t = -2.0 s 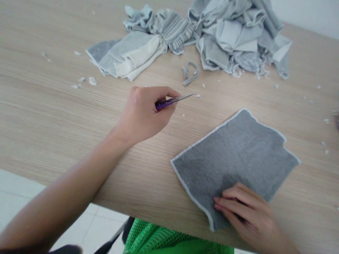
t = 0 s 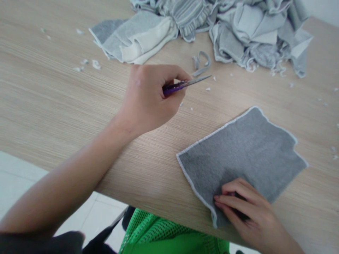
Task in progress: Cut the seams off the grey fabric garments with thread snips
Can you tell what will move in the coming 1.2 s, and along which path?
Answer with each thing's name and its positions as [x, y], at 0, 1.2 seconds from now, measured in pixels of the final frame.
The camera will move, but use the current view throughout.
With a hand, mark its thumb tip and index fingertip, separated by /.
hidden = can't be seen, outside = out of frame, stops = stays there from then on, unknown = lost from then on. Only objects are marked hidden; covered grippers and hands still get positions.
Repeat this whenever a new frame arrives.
purple-handled thread snips: [183, 85] [171, 59]
left hand: [183, 89]/[190, 89] [168, 65]/[181, 67]
right hand: [224, 201]/[214, 203] [169, 66]/[171, 76]

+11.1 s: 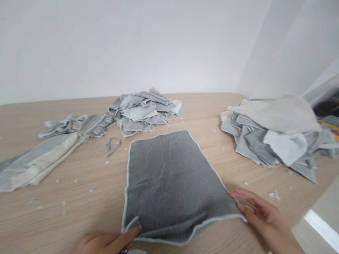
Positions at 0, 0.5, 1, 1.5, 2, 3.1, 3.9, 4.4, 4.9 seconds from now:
purple-handled thread snips: hidden hidden hidden [217, 196] [221, 196] [230, 198] stops
grey fabric piece with white seams: [172, 187] [173, 187] [177, 178] [186, 169] [191, 166] [191, 168] [195, 169] stops
right hand: [239, 202]/[233, 192] [243, 208]/[232, 197] [237, 211]/[232, 207] [234, 202]/[230, 202] [236, 206]/[234, 199] [238, 201]/[237, 199] [239, 199]/[237, 199] stops

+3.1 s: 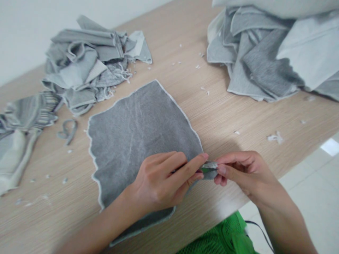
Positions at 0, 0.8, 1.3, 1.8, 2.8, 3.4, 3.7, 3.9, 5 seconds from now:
purple-handled thread snips: [204, 169] [205, 168] [206, 168] [205, 167] [204, 161] [207, 156] [209, 155] [204, 154] [187, 164]
grey fabric piece with white seams: [140, 145] [144, 146] [145, 145] [144, 146] [142, 148] [142, 146] [141, 149] [141, 151] [135, 150]
left hand: [201, 172]/[206, 159] [202, 173]/[206, 159] [202, 175]/[207, 159] [201, 174]/[207, 160] [205, 165]/[216, 163] [210, 159]/[221, 162] [210, 157]/[219, 166] [207, 156]/[218, 160] [190, 171]/[200, 158]
right hand: [216, 170]/[214, 168] [216, 168]/[213, 168] [218, 168]/[214, 169] [217, 166]/[214, 166] [215, 159]/[214, 160] [219, 155]/[218, 155] [217, 156]/[217, 156] [216, 156]/[215, 157] [224, 177]/[210, 169]

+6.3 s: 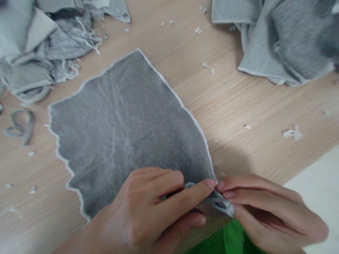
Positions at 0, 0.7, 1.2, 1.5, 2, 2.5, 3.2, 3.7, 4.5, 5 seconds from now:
purple-handled thread snips: [204, 202] [194, 233] [207, 218] [212, 217] [219, 221] [215, 221] [217, 223] [217, 217] [222, 219] [223, 217]
grey fabric piece with white seams: [132, 145] [126, 152] [130, 146] [131, 147] [133, 147] [133, 147] [132, 147] [133, 149] [133, 151] [134, 153]
left hand: [196, 217]/[212, 187] [193, 245]/[213, 202] [202, 234]/[217, 196] [206, 233]/[218, 198] [209, 228]/[215, 206] [209, 236]/[213, 201] [205, 229]/[214, 200] [201, 223]/[214, 200] [217, 229]/[217, 198] [220, 233]/[215, 202]
right hand: [225, 201]/[221, 197] [222, 203]/[219, 209] [226, 201]/[222, 208] [228, 199]/[223, 209] [226, 202]/[225, 207] [228, 203]/[225, 211] [229, 201]/[226, 208] [228, 202]/[227, 207] [233, 199]/[229, 204] [233, 198]/[229, 202]

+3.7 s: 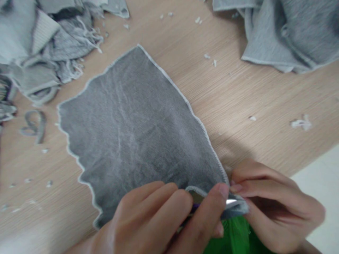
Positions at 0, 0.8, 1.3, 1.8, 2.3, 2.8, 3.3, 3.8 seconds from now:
purple-handled thread snips: [222, 205] [228, 208] [228, 205] [226, 201] [216, 189] [179, 175] [211, 171] [210, 158]
grey fabric piece with white seams: [138, 141] [138, 144] [139, 146] [138, 147] [138, 147] [130, 141] [129, 150] [130, 152]
left hand: [206, 212]/[219, 190] [222, 217]/[223, 188] [226, 221]/[220, 191] [222, 216]/[225, 188] [212, 197]/[218, 174] [199, 188]/[202, 159] [223, 186]/[218, 195] [225, 170]/[220, 183]
right hand: [234, 192]/[233, 195] [239, 189]/[235, 193] [239, 188]/[235, 191] [235, 189]/[236, 193] [230, 184]/[231, 186] [222, 183]/[224, 185] [220, 184]/[222, 187] [221, 184]/[221, 188]

